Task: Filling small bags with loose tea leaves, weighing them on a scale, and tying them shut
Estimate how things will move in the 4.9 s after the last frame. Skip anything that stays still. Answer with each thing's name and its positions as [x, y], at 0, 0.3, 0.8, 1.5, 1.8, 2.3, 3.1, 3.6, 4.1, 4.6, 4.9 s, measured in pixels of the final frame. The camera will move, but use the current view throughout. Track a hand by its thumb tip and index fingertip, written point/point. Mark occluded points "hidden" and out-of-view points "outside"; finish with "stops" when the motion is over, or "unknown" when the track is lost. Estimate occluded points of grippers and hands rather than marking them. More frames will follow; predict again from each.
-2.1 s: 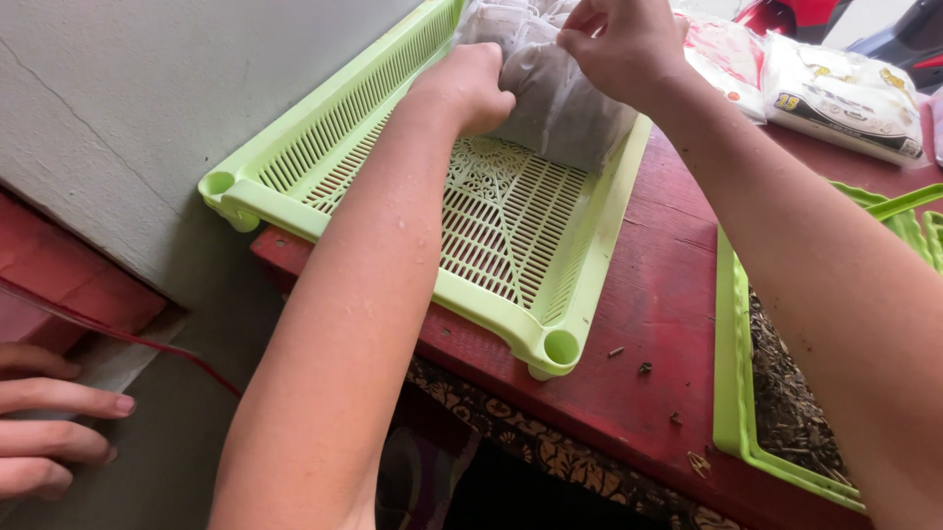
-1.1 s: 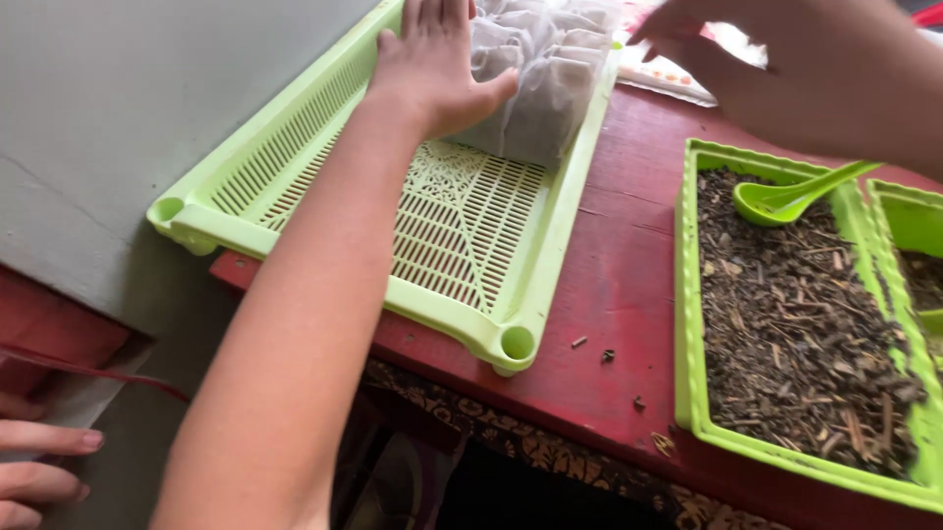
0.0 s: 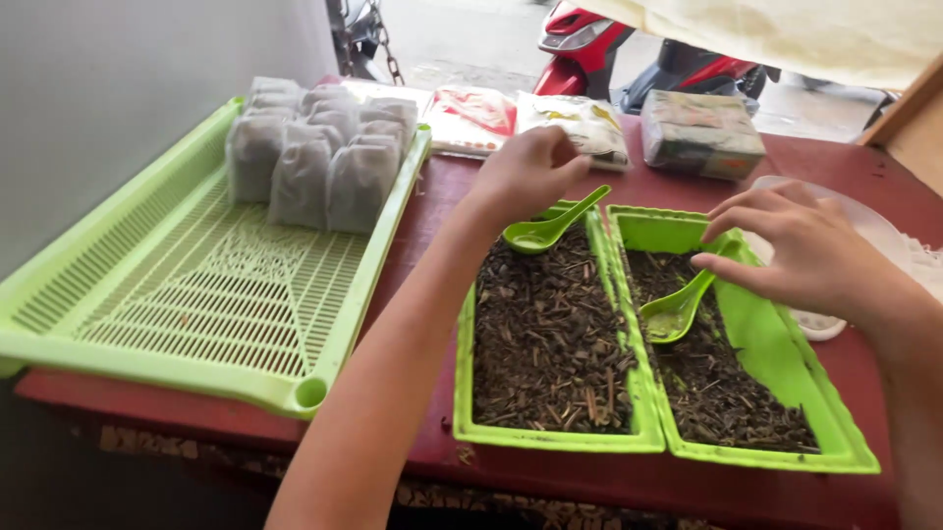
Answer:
green plastic soup spoon: [682, 302] [681, 305] [678, 288] [701, 273] [747, 316] [777, 386] [711, 343] [770, 374] [753, 341] [722, 363] [717, 296]
left hand: [589, 164]/[574, 173] [560, 140]/[559, 145] [534, 127]/[541, 136] [520, 122]/[523, 138] [511, 120]/[517, 133] [518, 122]/[521, 136] [515, 128]/[525, 138] [515, 132]/[526, 140] [518, 130]/[528, 140] [520, 131]/[530, 141] [512, 130]/[526, 137]
right hand: [700, 268]/[702, 252] [686, 300]/[688, 271] [700, 275]/[714, 264] [737, 265]/[736, 257] [794, 304]/[788, 308] [832, 403]/[814, 383] [739, 336]/[762, 339] [816, 368]/[847, 371] [804, 354]/[832, 357] [751, 362]/[787, 361] [755, 302]/[783, 298]

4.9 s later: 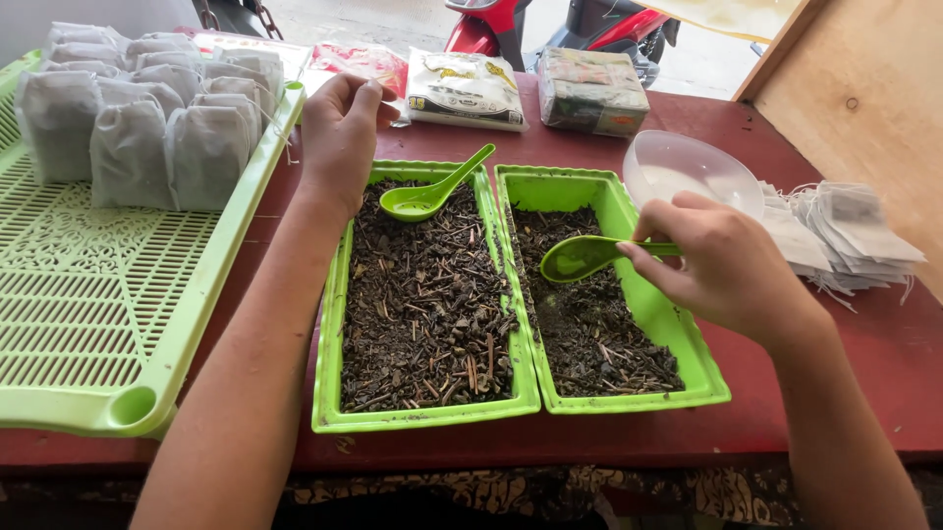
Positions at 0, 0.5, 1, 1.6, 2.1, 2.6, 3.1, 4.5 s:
green plastic soup spoon: [600, 253] [626, 313] [586, 262] [584, 226] [590, 271] [583, 208] [603, 232] [612, 242]
right hand: [629, 256]/[653, 250] [646, 305]/[678, 308] [605, 259]/[632, 259] [602, 228]/[606, 234] [604, 269]/[609, 258] [606, 213]/[606, 198] [615, 237]/[641, 241] [630, 237]/[636, 240]

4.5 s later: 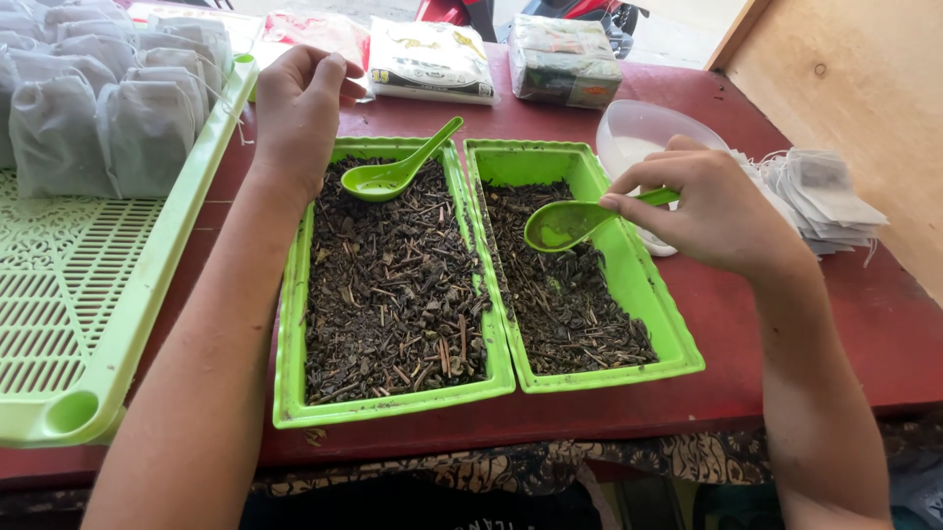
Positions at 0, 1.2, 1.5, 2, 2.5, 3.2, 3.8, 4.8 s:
green plastic soup spoon: [588, 216] [607, 285] [617, 231] [661, 293] [639, 237] [623, 234] [597, 214] [608, 215]
right hand: [606, 211]/[612, 214] [639, 280]/[639, 271] [644, 223]/[644, 210] [701, 282]/[677, 285] [674, 221]/[664, 216] [656, 203]/[646, 199] [620, 182]/[625, 190] [633, 185]/[638, 190]

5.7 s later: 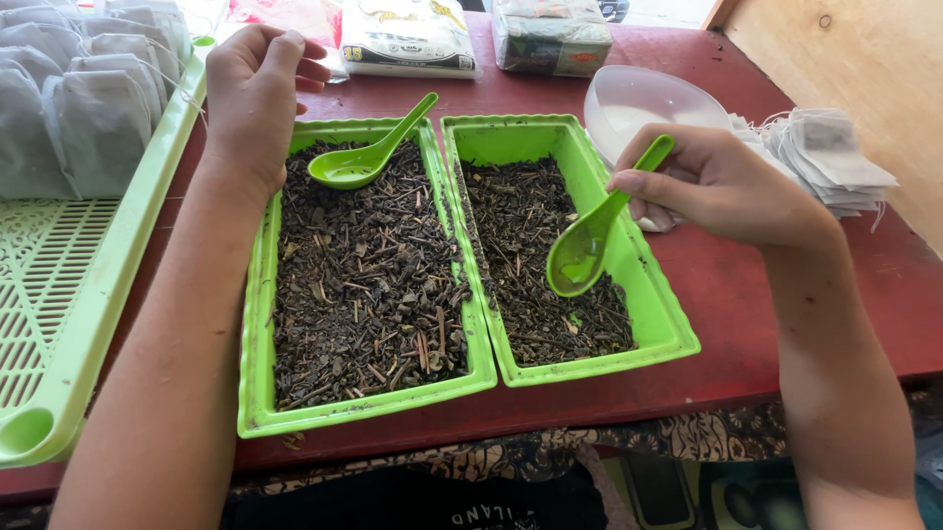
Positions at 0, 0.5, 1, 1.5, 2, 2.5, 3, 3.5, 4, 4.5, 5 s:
green plastic soup spoon: [600, 224] [618, 252] [614, 202] [587, 215] [562, 243] [588, 222] [599, 228] [592, 233] [582, 240] stops
right hand: [617, 186]/[620, 194] [653, 233]/[631, 232] [648, 170]/[638, 171] [619, 193]/[608, 188] [602, 241]/[587, 233] [620, 207]/[607, 205] [631, 209]/[616, 210] [623, 213]/[608, 213] [611, 222]/[595, 224] [613, 218]/[598, 218] [616, 218]/[603, 221]

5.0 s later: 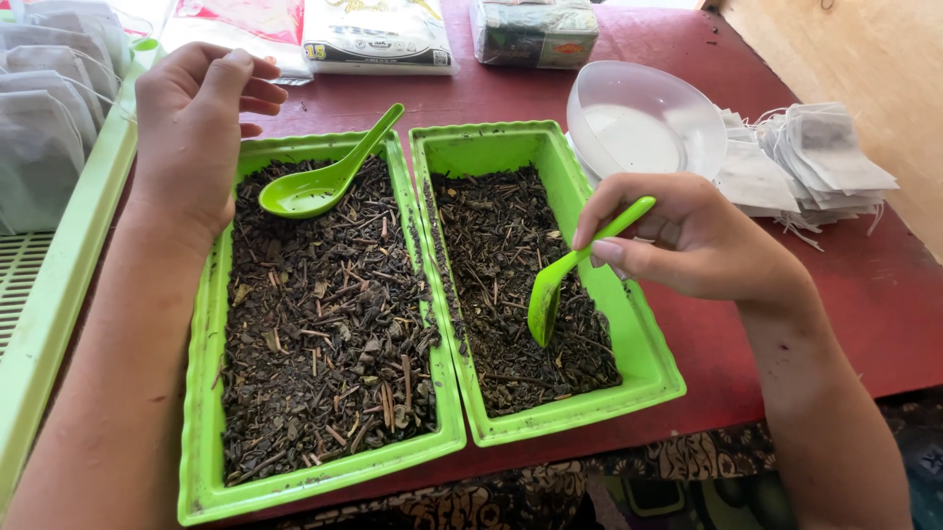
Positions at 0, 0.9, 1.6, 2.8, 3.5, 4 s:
green plastic soup spoon: [564, 271] [554, 240] [510, 205] [518, 217] stops
left hand: [245, 57]/[272, 73] [246, 56]/[274, 73] [243, 55]/[271, 73] [243, 54]/[271, 72] [705, 200]/[697, 179] [777, 164]/[786, 109]
right hand: [594, 248]/[581, 250] [575, 200]/[576, 205] [542, 186]/[561, 187] [549, 195]/[549, 179] [741, 200]/[760, 180] [850, 143]/[851, 139]

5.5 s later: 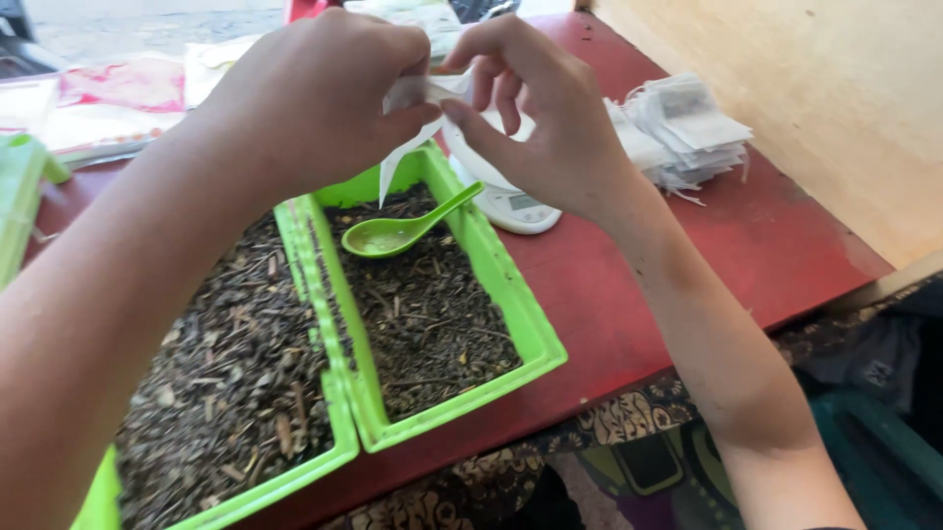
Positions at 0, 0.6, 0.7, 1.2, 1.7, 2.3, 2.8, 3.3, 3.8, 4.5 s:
empty white drawstring tea bag: [414, 122] [330, 155] [331, 179] [337, 185] [328, 180] [332, 132] [318, 130] [325, 145] [299, 122] [279, 177]
left hand: [431, 115]/[395, 91] [342, 160]/[323, 163] [336, 171]/[331, 162] [310, 193]/[304, 156] [303, 188]/[313, 166] [287, 168]/[281, 147] [265, 137]/[244, 139] [277, 146]/[258, 136] [306, 163]/outside [329, 218]/[295, 132]
right hand: [445, 102]/[454, 73] [356, 151]/[351, 145] [372, 150]/[345, 147] [399, 151]/[355, 145] [333, 196]/[340, 189] [356, 89]/[369, 113] [360, 114]/[369, 104] [362, 111]/[344, 119] [370, 105]/[361, 99] [319, 199]/[261, 139]

